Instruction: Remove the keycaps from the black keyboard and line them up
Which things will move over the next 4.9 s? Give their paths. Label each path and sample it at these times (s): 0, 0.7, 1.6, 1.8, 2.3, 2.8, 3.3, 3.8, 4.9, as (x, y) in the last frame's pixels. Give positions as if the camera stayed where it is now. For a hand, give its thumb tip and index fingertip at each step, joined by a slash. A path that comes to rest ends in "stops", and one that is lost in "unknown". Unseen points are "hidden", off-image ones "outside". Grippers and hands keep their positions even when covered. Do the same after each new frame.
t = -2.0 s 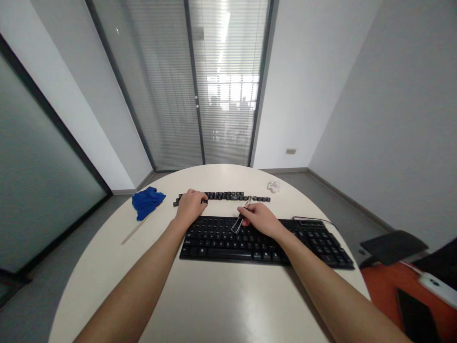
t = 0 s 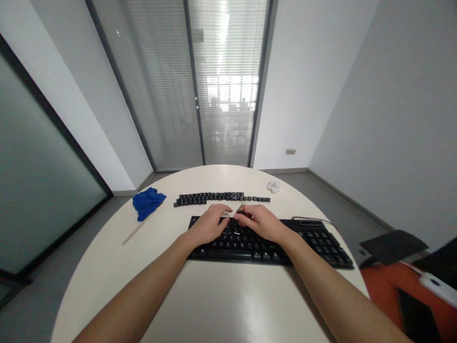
black keycap: hidden hidden hidden hidden (237, 226) (237, 227) (240, 226) (216, 191) (209, 201)
left hand: (229, 218)/(233, 212) (230, 223)/(234, 219) (234, 234)/(237, 228) (235, 235)/(238, 230) (233, 234)/(236, 227) (235, 233)/(238, 226) (238, 232)/(242, 230) (215, 194)/(218, 190) (208, 202)/(211, 200)
right hand: (235, 217)/(237, 222) (235, 217)/(236, 220) (238, 215)/(238, 218) (238, 215)/(238, 218) (237, 217)/(238, 222) (238, 213)/(242, 221) (238, 211)/(244, 221) stops

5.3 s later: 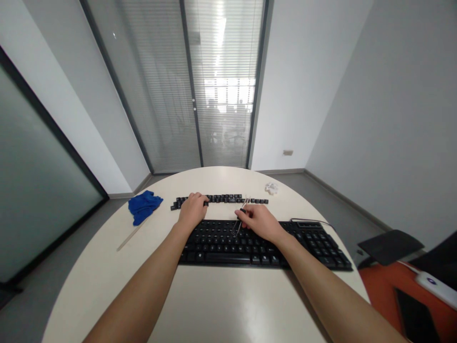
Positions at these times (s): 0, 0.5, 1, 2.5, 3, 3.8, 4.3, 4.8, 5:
wire keycap puller: (242, 213) (243, 213) (244, 214) (225, 224) (227, 220) (229, 218) stops
black keycap: hidden hidden hidden hidden hidden (222, 232) (222, 232) (216, 227) (214, 225)
left hand: (205, 205)/(209, 202) (215, 207)/(217, 203) (234, 227)/(237, 221) (212, 227)/(215, 228) (221, 239)/(224, 234) (223, 240)/(222, 237) (219, 241)/(222, 228) (221, 239)/(226, 236) (223, 238)/(227, 234)
right hand: (236, 212)/(244, 223) (239, 211)/(243, 219) (239, 211)/(243, 218) (219, 230)/(224, 235) (220, 224)/(222, 229) (222, 219)/(225, 227) stops

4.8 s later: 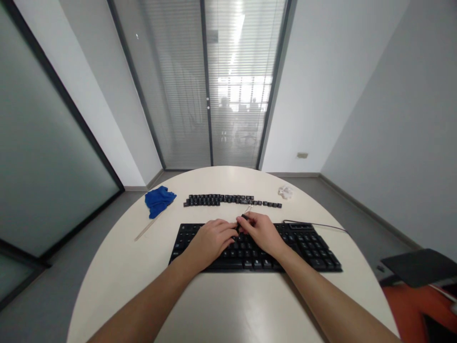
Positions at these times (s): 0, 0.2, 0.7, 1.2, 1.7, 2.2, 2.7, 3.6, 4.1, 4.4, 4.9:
wire keycap puller: (244, 218) (245, 218) (250, 216) (255, 215) (253, 216) (253, 218) (253, 218) (243, 221) (249, 222) stops
black keycap: (231, 228) (229, 226) (224, 220) (223, 199) (225, 202) stops
left hand: (234, 240)/(238, 237) (236, 240)/(239, 236) (223, 222)/(227, 218) (223, 201)/(225, 198) (225, 204)/(227, 202) (224, 206)/(226, 203) (223, 205)/(225, 201) (231, 223)/(237, 225) (240, 241)/(242, 236) (240, 241)/(241, 237) (239, 241)/(242, 231)
right hand: (238, 219)/(240, 228) (238, 218)/(240, 227) (248, 209)/(249, 215) (252, 208)/(252, 217) (251, 211)/(252, 220) (250, 210)/(252, 220) (250, 211)/(252, 221) (238, 225)/(242, 232) (243, 226)/(248, 233) (247, 223)/(251, 232) (245, 220)/(250, 230)

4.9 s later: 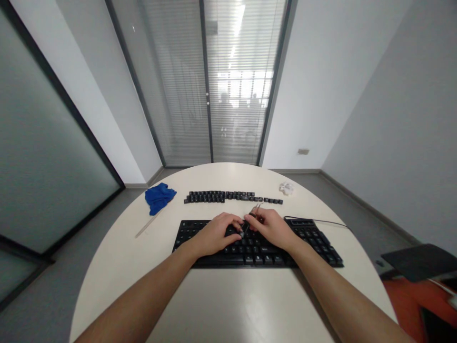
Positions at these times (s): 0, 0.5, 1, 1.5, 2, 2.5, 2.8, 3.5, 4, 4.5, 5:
black keycap: (243, 232) (243, 231) (244, 229) (232, 216) (232, 195) (230, 199) stops
left hand: (240, 238)/(243, 227) (242, 237)/(246, 234) (241, 234)/(247, 231) (231, 219)/(233, 215) (232, 200)/(234, 196) (230, 202)/(233, 200) (228, 203)/(230, 200) (229, 202)/(231, 197) (238, 230)/(241, 226) (234, 228)/(239, 229) (235, 227)/(239, 230)
right hand: (246, 217)/(250, 226) (247, 215)/(251, 224) (247, 214)/(252, 223) (247, 214)/(252, 224) (247, 214)/(253, 225) (247, 214)/(253, 224) (247, 215)/(252, 224) (247, 214)/(253, 225) (250, 213)/(251, 218) (248, 217)/(250, 222) (241, 228)/(242, 229)

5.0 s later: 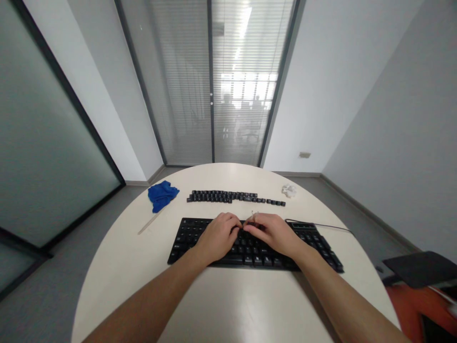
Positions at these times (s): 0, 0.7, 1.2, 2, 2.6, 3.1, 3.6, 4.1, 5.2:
wire keycap puller: (249, 223) (255, 220) (257, 218) (254, 217) (256, 215) (255, 216) (256, 214) (267, 212) (268, 212)
black keycap: hidden hidden hidden (248, 232) (249, 231) (249, 231) (249, 230) (240, 228) (239, 197)
left hand: (239, 227)/(243, 230) (246, 239)/(247, 231) (245, 238)/(247, 233) (243, 238)/(247, 228) (246, 238)/(248, 235) (246, 237)/(248, 233) (246, 237)/(250, 230) (240, 230)/(242, 226) (240, 200)/(241, 196)
right hand: (246, 228)/(246, 229) (252, 220)/(249, 228) (252, 216)/(250, 222) (251, 218)/(243, 220) (252, 215)/(243, 216) (252, 215)/(244, 212) (252, 214)/(245, 215) (262, 205)/(260, 216) (262, 206)/(262, 218)

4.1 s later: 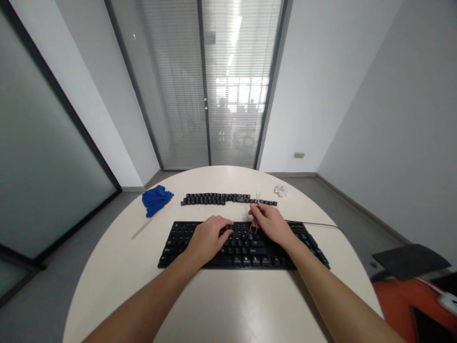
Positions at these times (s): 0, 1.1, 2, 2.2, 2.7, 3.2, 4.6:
wire keycap puller: (256, 212) (257, 212) (257, 211) (257, 212) (254, 214) (240, 223) (241, 220)
black keycap: (231, 228) (231, 198) (229, 202) stops
left hand: (231, 230)/(233, 227) (232, 201)/(233, 198) (228, 204)/(230, 202) (228, 205)/(230, 201) (238, 223)/(239, 218) (230, 227)/(232, 224) (234, 239)/(238, 234)
right hand: (251, 205)/(250, 216) (252, 206)/(253, 218) (251, 206)/(252, 218) (252, 205)/(252, 218) (247, 210)/(248, 220) (236, 225)/(236, 233) (235, 221)/(238, 233)

